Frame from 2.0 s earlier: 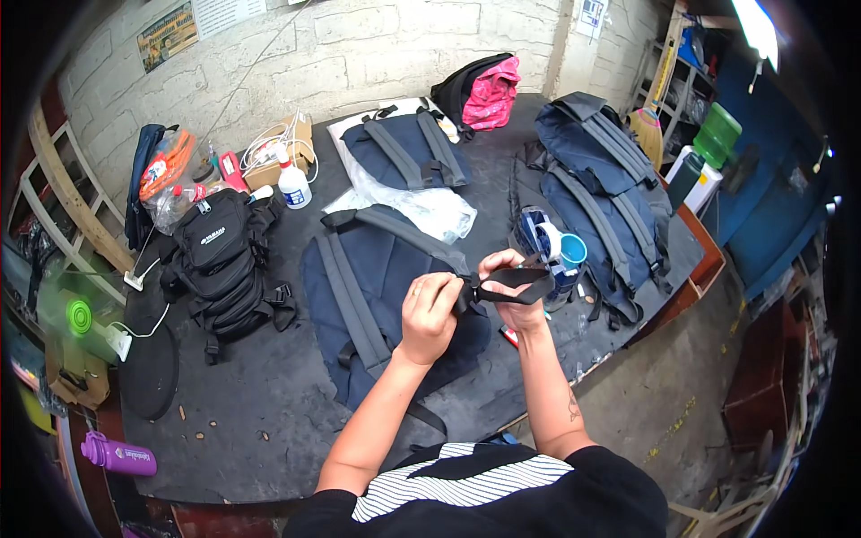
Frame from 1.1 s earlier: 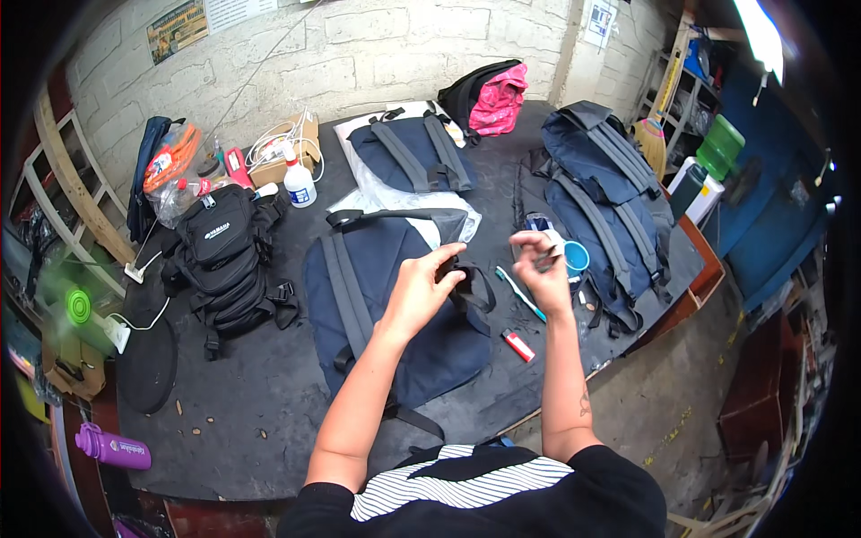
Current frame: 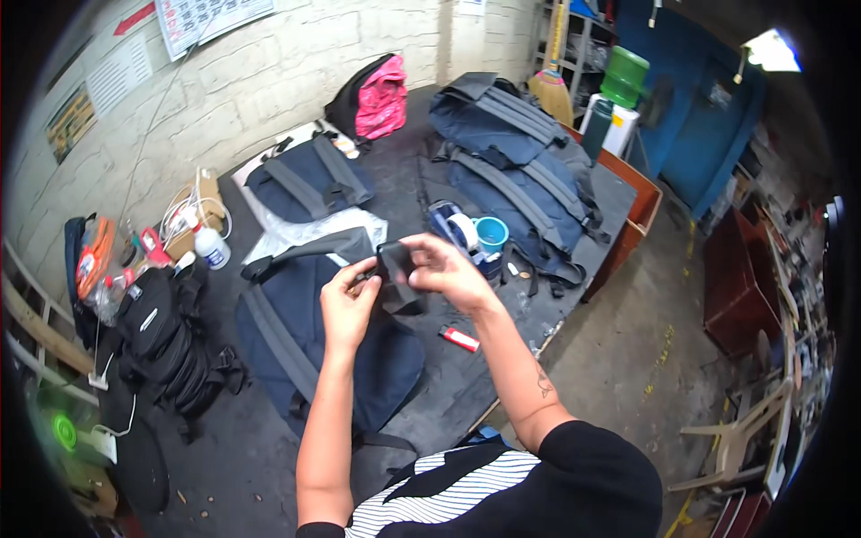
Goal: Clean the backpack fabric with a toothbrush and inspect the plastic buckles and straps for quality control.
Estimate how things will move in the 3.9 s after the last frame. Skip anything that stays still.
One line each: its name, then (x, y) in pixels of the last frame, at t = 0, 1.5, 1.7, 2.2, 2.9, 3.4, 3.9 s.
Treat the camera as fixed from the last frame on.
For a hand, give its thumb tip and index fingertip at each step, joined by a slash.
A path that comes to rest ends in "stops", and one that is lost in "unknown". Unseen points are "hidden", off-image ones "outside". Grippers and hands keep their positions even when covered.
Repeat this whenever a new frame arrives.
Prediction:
navy backpack panel with grey straps: (320, 339) (370, 348) (375, 347) (359, 324) (323, 339) (313, 335) (313, 336)
left hand: (380, 279)/(377, 262) (355, 314)/(376, 291) (353, 332)/(366, 308) (340, 346)/(344, 354) (359, 320)/(363, 314) (402, 348)/(390, 309) (390, 337)/(383, 314)
right hand: (417, 272)/(406, 246) (383, 307)/(380, 298) (391, 315)/(386, 303) (390, 361)/(395, 330) (389, 338)/(394, 315) (390, 334)/(394, 319) (397, 324)/(399, 319)

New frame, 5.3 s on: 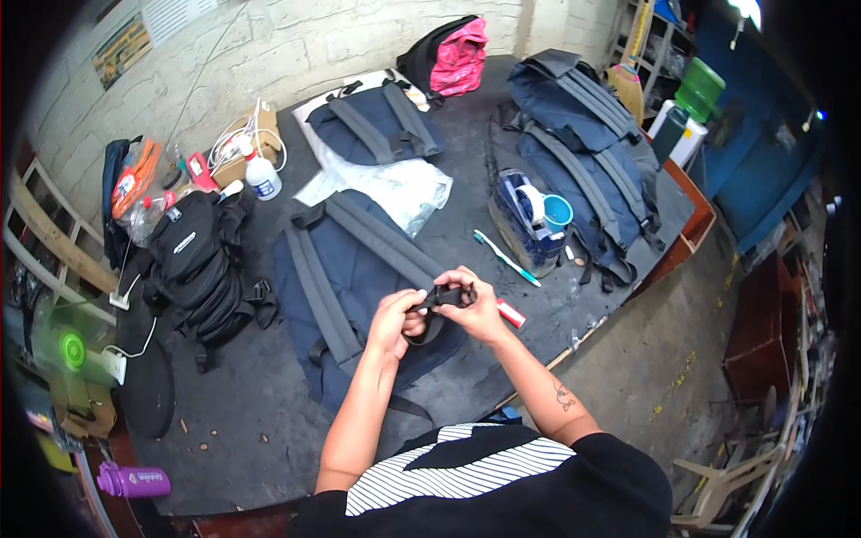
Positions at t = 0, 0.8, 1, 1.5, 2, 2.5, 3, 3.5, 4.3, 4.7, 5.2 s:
navy backpack panel with grey straps: (361, 289) (369, 293) (368, 291) (368, 301) (356, 294) (353, 296) (357, 298) (348, 300) (349, 301) (340, 305) (348, 308)
small dark thread snips: (470, 292) (486, 283) (488, 283) (494, 283) (445, 282) (438, 302) (475, 290) (482, 265) (404, 257) (398, 285) (430, 258)
left hand: (423, 292)/(420, 307) (456, 306)/(448, 283) (454, 310)/(451, 286) (372, 246)/(362, 219) (319, 289)/(369, 278) (347, 298)/(361, 287) (354, 288)/(339, 253) (398, 267)/(375, 254) (371, 274)/(342, 236) (327, 262)/(301, 231) (320, 244)/(311, 223)
right hand: (436, 309)/(436, 285) (459, 292)/(460, 291) (473, 271)/(472, 285) (470, 301)/(466, 292) (420, 306)/(418, 299) (424, 322)/(429, 314) (446, 291)/(444, 282) (452, 279)/(451, 277) (402, 276)/(382, 259) (380, 300)/(383, 296) (398, 270)/(392, 269)

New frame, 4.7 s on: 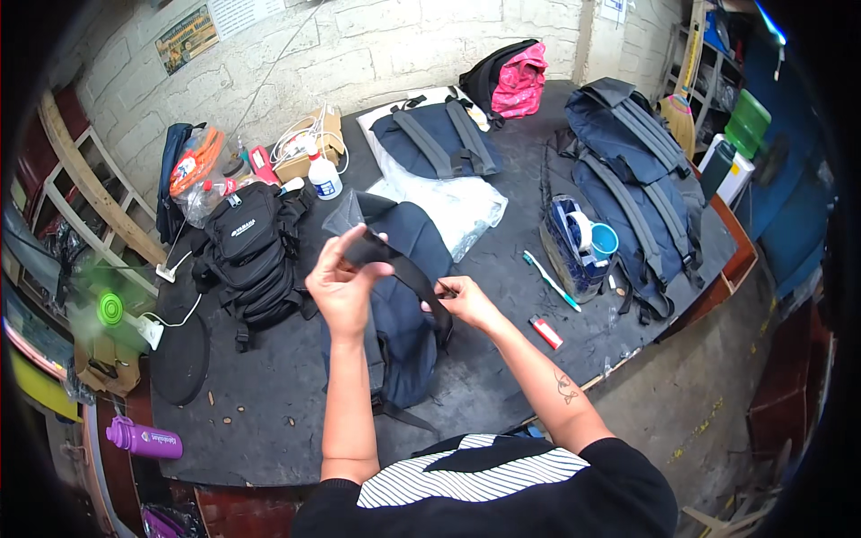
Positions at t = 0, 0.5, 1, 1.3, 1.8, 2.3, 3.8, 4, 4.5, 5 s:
navy backpack panel with grey straps: (390, 303) (400, 305) (396, 306) (405, 308) (420, 194) (433, 227) (434, 223) (433, 223) (425, 232) (427, 230)
small dark thread snips: (447, 293) (480, 269) (458, 357) hidden hidden hidden hidden hidden (443, 152) (445, 118)
left hand: (386, 259)/(365, 228) (383, 242)/(376, 223) (376, 233)/(378, 225) (402, 284)/(406, 256) (474, 319)/(472, 298) (467, 329)/(466, 304) (353, 189)/(351, 177) (319, 141)/(319, 117) (383, 130)/(372, 100) (418, 105)/(405, 99)
right hand: (427, 305)/(431, 301) (450, 277)/(444, 276) (432, 359)/(454, 364) (460, 272)/(462, 282) (475, 182)/(484, 171) (494, 303)/(495, 296) (445, 292)/(451, 281) (443, 289)/(448, 280) (422, 151)/(414, 147) (410, 134)/(422, 130)

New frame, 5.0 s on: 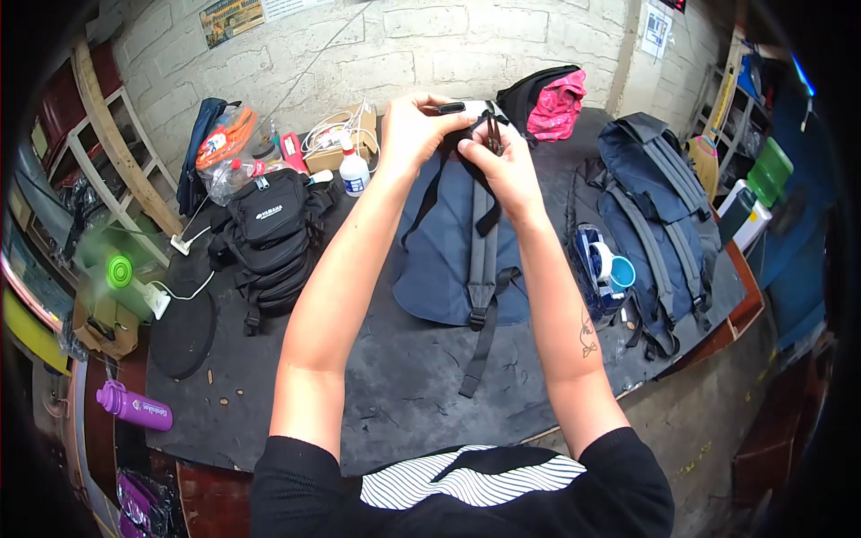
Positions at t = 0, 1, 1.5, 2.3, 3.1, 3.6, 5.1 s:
small dark thread snips: (494, 134) hidden hidden hidden (516, 217) (496, 188) (488, 249)
left hand: (468, 117)/(454, 109) (460, 208)/(458, 179) (462, 210)/(461, 182) (465, 212)/(464, 187) (459, 229)/(459, 219) (441, 204)/(451, 196) (443, 271)/(442, 262)
right hand: (457, 145)/(469, 142) (486, 189)/(489, 182) (494, 191)/(501, 186) (494, 192)/(502, 187) (512, 186)/(504, 180) (466, 200)/(469, 194) (466, 239)/(473, 240)

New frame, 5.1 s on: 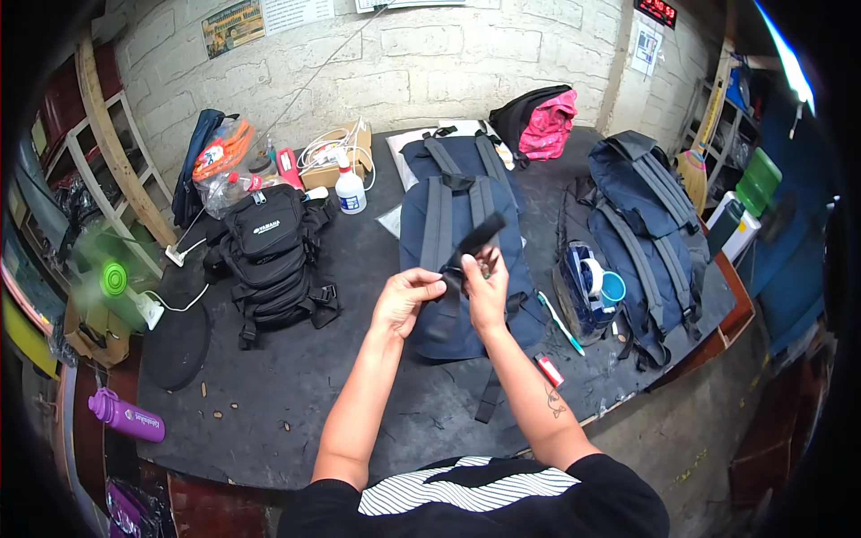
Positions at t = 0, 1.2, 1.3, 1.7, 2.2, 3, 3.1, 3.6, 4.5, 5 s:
navy backpack panel with grey straps: (464, 266) (461, 270) (461, 272) (462, 281) (466, 283) (464, 283) (463, 282) (464, 284) stops
small dark thread snips: (486, 266) (494, 274) (510, 271) (514, 258) (517, 241) hidden hidden hidden (465, 344) (470, 337)
left hand: (442, 288)/(441, 279) (446, 307)/(454, 280) (448, 312)/(457, 289) (418, 333)/(430, 324) (424, 333)/(434, 317) (425, 350)/(428, 334) (424, 351)/(426, 338) (425, 346)/(426, 345) (440, 343)/(442, 335) (452, 360)/(447, 342)
right hand: (465, 257)/(471, 257) (463, 272)/(465, 265) (474, 262)/(476, 257) (497, 284)/(497, 282) (503, 270)/(502, 258) (435, 357)/(432, 328) (432, 360)/(430, 335) (435, 360)/(432, 339) (463, 345)/(460, 335) (456, 346)/(461, 350)

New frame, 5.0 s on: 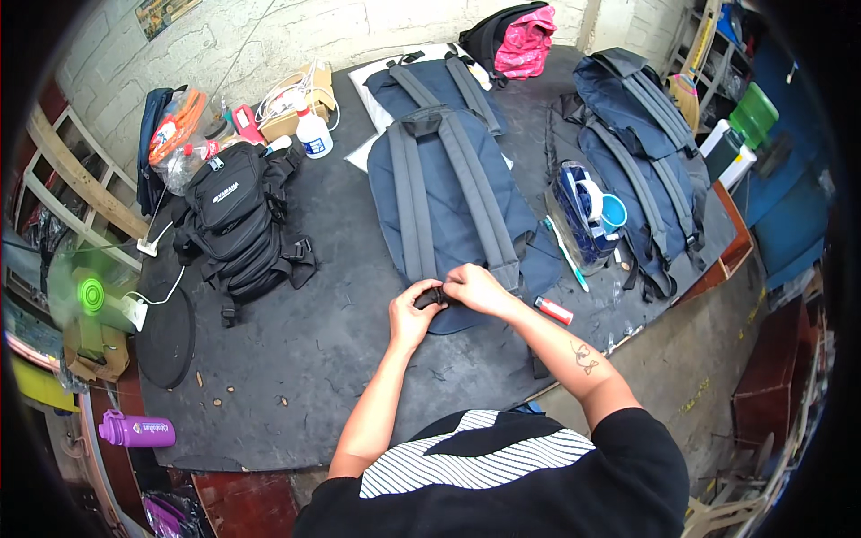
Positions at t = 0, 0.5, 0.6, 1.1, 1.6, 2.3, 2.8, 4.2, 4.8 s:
navy backpack panel with grey straps: (455, 215) (451, 215) (459, 214) (461, 223) (455, 218) (453, 227) (457, 218) (419, 219) (419, 219)
small dark thread snips: (461, 275) (465, 268) (484, 250) (498, 230) (514, 205) (480, 178) (451, 158) hidden hidden
left hand: (444, 302)/(437, 283) (444, 302)/(438, 279) (444, 298)/(437, 275) (439, 254)/(438, 240) (427, 234)/(424, 211) (403, 132)/(391, 120) (425, 94)/(407, 91) (350, 255)/(344, 245) (398, 311)/(374, 304)
right hand: (447, 287)/(453, 289) (449, 268)/(458, 284) (462, 267)/(471, 278) (499, 135)/(492, 122) (479, 201)/(488, 190) (431, 206)/(435, 201) (400, 170)/(412, 159) (471, 402)/(455, 372) (508, 284)/(511, 274)

